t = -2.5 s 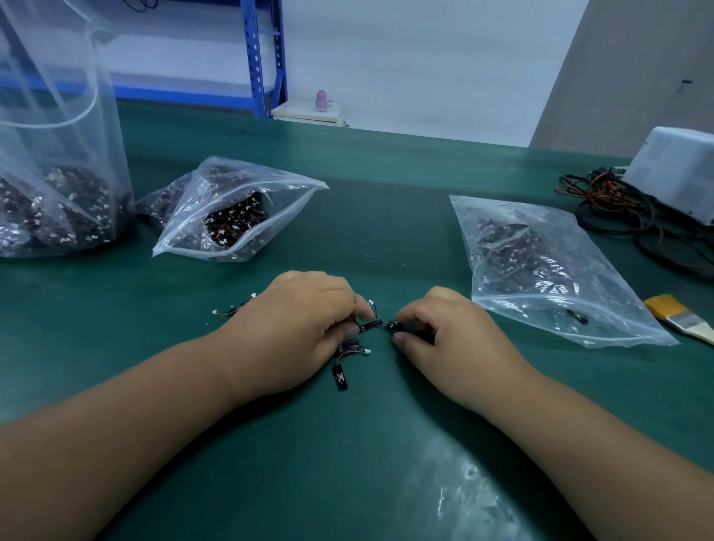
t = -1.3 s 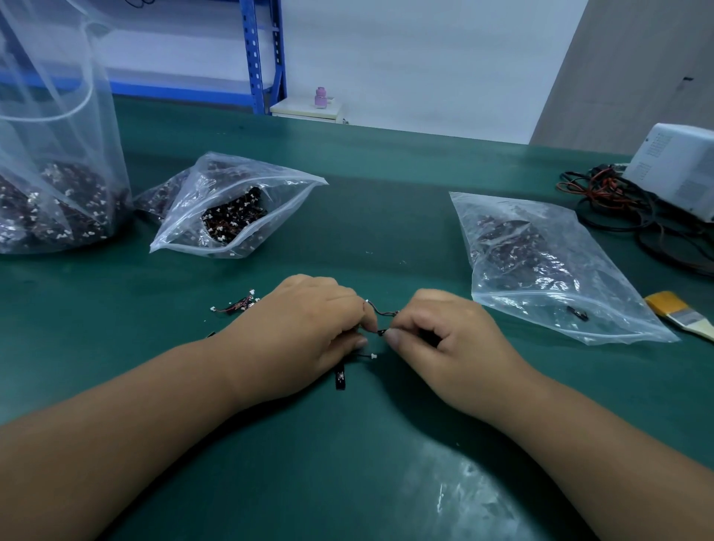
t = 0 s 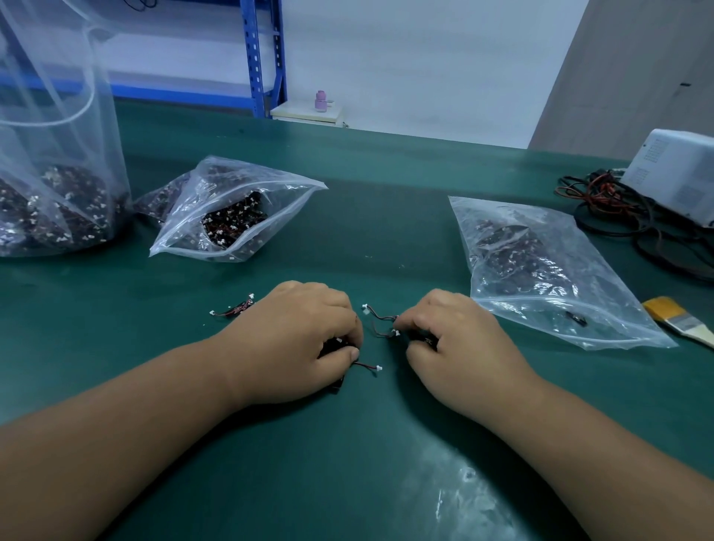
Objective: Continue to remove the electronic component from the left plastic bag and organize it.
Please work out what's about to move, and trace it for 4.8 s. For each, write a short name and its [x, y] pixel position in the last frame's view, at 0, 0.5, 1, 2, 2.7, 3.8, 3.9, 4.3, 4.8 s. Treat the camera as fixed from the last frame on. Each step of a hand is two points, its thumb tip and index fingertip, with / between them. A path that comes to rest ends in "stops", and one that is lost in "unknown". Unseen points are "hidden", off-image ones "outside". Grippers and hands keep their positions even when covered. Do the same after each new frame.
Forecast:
small black wired component: [395, 332] [410, 301] stops
small black wired component: hidden hidden hidden hidden [381, 346] hidden hidden hidden [412, 326]
small black wired component: hidden hidden hidden hidden hidden [371, 348] [374, 344] [398, 329] [421, 294]
left hand: [359, 349]/[357, 350] [359, 349]/[357, 350] [360, 346]/[355, 348] [363, 345]/[358, 350] [359, 329]/[356, 336] [371, 359]/[357, 350] [371, 357]/[355, 349] [366, 350]/[351, 348] [363, 350]/[351, 347]
right hand: [419, 342]/[390, 330] [433, 336]/[411, 314] [384, 350]/[393, 325] [396, 333]/[416, 266] [413, 323]/[419, 334] [378, 339]/[382, 347] [385, 335]/[392, 346] [414, 320]/[420, 339] [437, 293]/[440, 317]

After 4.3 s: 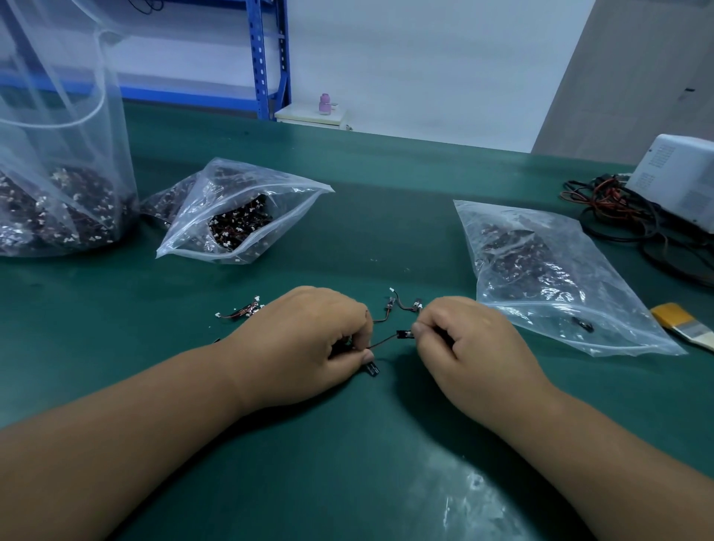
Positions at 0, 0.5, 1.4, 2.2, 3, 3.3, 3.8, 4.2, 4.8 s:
tangled pile of wired components: [341, 346] [341, 346] [264, 318] [319, 337] [322, 349] [329, 351] [327, 351] [328, 348] [336, 351]
small black wired component: [404, 334] [427, 298] hidden [446, 321] [446, 321] [446, 321] hidden hidden hidden
left hand: [372, 354]/[357, 352] [369, 354]/[357, 351] [389, 399]/[392, 380] [333, 328]/[330, 329] [350, 375]/[347, 353] [360, 379]/[360, 351] [361, 375]/[362, 357] [357, 369]/[358, 352] [357, 370]/[360, 352]
right hand: [420, 325]/[426, 344] [443, 298]/[446, 322] [412, 328]/[419, 323] [369, 365]/[374, 369] [375, 383]/[361, 336] [366, 389]/[364, 360] [379, 377]/[396, 366] [375, 364]/[377, 336] [388, 361]/[399, 373]

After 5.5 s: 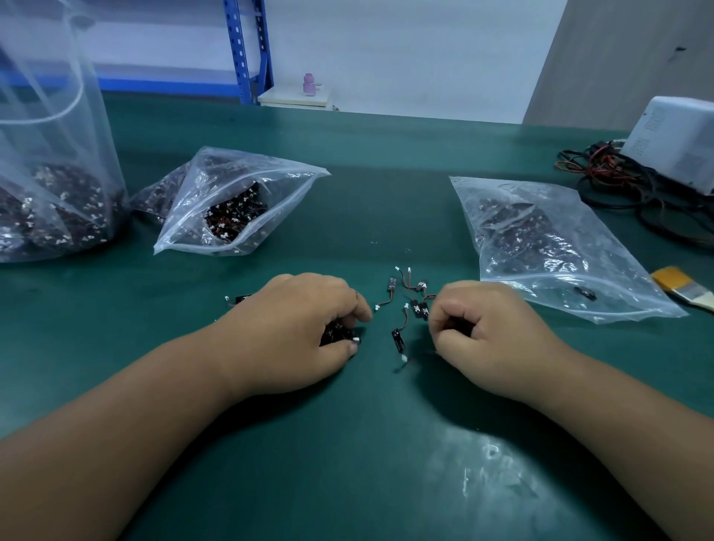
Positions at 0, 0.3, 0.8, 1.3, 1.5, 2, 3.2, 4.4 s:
tangled pile of wired components: [337, 332] [339, 327] hidden hidden hidden hidden [344, 331] [349, 310]
small black wired component: hidden hidden hidden [367, 336] [377, 330] [428, 318] hidden hidden
left hand: [361, 344]/[374, 320] [357, 330]/[370, 323] [346, 316]/[376, 312] [367, 316]/[380, 311] [379, 306]/[388, 307] [365, 324]/[374, 320] [364, 336]/[366, 336] [370, 320]/[380, 301]
right hand: [446, 332]/[442, 340] [438, 345]/[423, 338] [441, 345]/[438, 347] [437, 311]/[430, 301] [391, 335]/[395, 327] [437, 321]/[443, 335] [433, 306]/[424, 313] [426, 309]/[436, 323]

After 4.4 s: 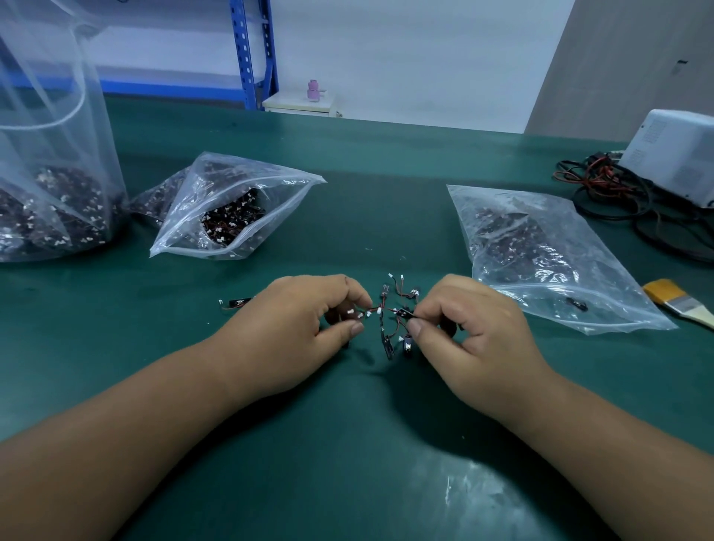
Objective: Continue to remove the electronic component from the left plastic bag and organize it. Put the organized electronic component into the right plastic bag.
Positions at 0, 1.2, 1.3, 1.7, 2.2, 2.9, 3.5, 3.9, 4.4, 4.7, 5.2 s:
tangled pile of wired components: [339, 316] hidden hidden [248, 331] stops
small black wired component: [404, 315] [438, 275] [428, 299] hidden hidden hidden hidden hidden hidden hidden hidden
small handful of wired components: hidden [406, 326] [406, 326] [406, 326] [401, 332] [416, 307] [428, 288] [464, 313] [465, 318] [468, 315] [443, 328]
left hand: [360, 326]/[370, 308] [315, 325]/[331, 336] [319, 326]/[331, 337] [338, 325]/[326, 331] [336, 321]/[327, 328] [338, 321]/[327, 328] [355, 324]/[338, 323] [417, 342]/[390, 311] [417, 349]/[403, 346] [422, 368]/[420, 370] [423, 318]/[416, 327]
right hand: [416, 317]/[424, 331] [449, 285]/[449, 300] [442, 293]/[442, 313] [460, 267]/[437, 285] [374, 368]/[382, 266] [380, 307]/[410, 317] [419, 282]/[416, 289] [423, 270]/[446, 283] [461, 275]/[434, 273] [449, 271]/[450, 278] [406, 296]/[395, 289]

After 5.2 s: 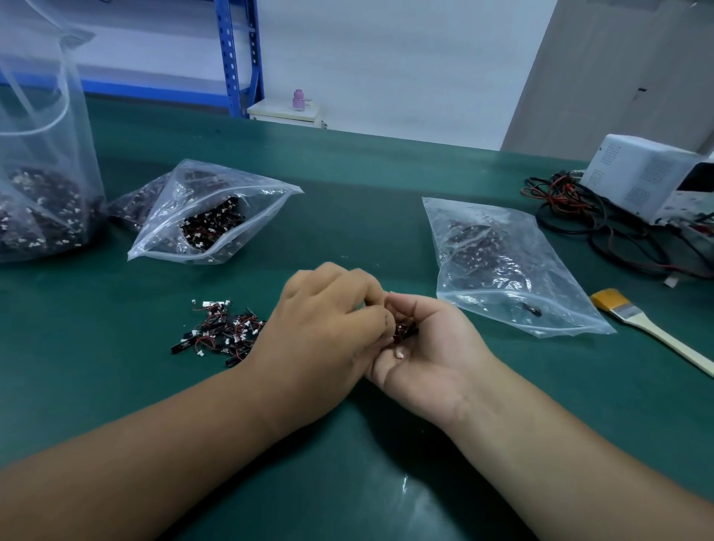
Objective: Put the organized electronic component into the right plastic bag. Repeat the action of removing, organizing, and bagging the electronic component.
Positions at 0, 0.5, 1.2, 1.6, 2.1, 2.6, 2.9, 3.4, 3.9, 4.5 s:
flat clear zip bag of components: [500, 264] [500, 264] [500, 264] [499, 250] [504, 248] [504, 255] [497, 263] stops
tangled pile of wired components: [225, 331] [225, 331] hidden hidden hidden [281, 330] [290, 322] [292, 322] [314, 325] [293, 332]
small handful of wired components: [405, 330] [413, 335] [537, 347] [526, 307] [515, 269] [509, 291] [505, 305] stops
left hand: [388, 321]/[381, 330] [401, 357]/[408, 328] [327, 328]/[312, 287] [327, 327]/[313, 289] [337, 319]/[333, 291] [317, 348]/[312, 291] [322, 334]/[308, 314] [309, 329]/[309, 323] [315, 313]/[320, 314] [323, 347]/[330, 314]
right hand: [373, 301]/[363, 294] [391, 292]/[378, 290] [481, 343]/[482, 342] [535, 297]/[526, 310] [482, 265]/[484, 265] [482, 302]/[483, 309] [375, 334]/[390, 342] [366, 338]/[371, 340] [297, 341]/[306, 278] [361, 310]/[357, 319]

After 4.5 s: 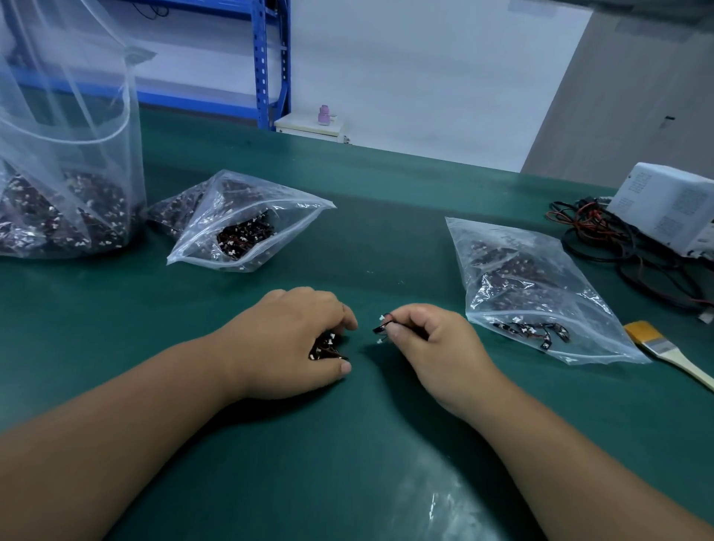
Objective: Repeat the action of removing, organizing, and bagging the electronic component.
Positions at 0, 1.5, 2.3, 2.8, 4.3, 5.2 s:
tangled pile of wired components: [326, 346] [332, 330] [331, 337] [332, 338] hidden [333, 323]
small black wired component: [382, 327] [387, 331] [375, 333] [376, 339] [386, 341] [386, 341]
small black wired component: hidden [350, 331] [352, 339] [354, 342] [399, 308] hidden
left hand: [350, 362]/[356, 329] [344, 330]/[343, 330] [344, 339]/[351, 336] [349, 338]/[351, 337] [352, 339]/[358, 328] [336, 326]/[343, 322]
right hand: [387, 327]/[384, 336] [412, 318]/[399, 304] [385, 340]/[380, 333] [384, 344]/[388, 346] [408, 304]/[409, 322] [397, 347]/[392, 325]

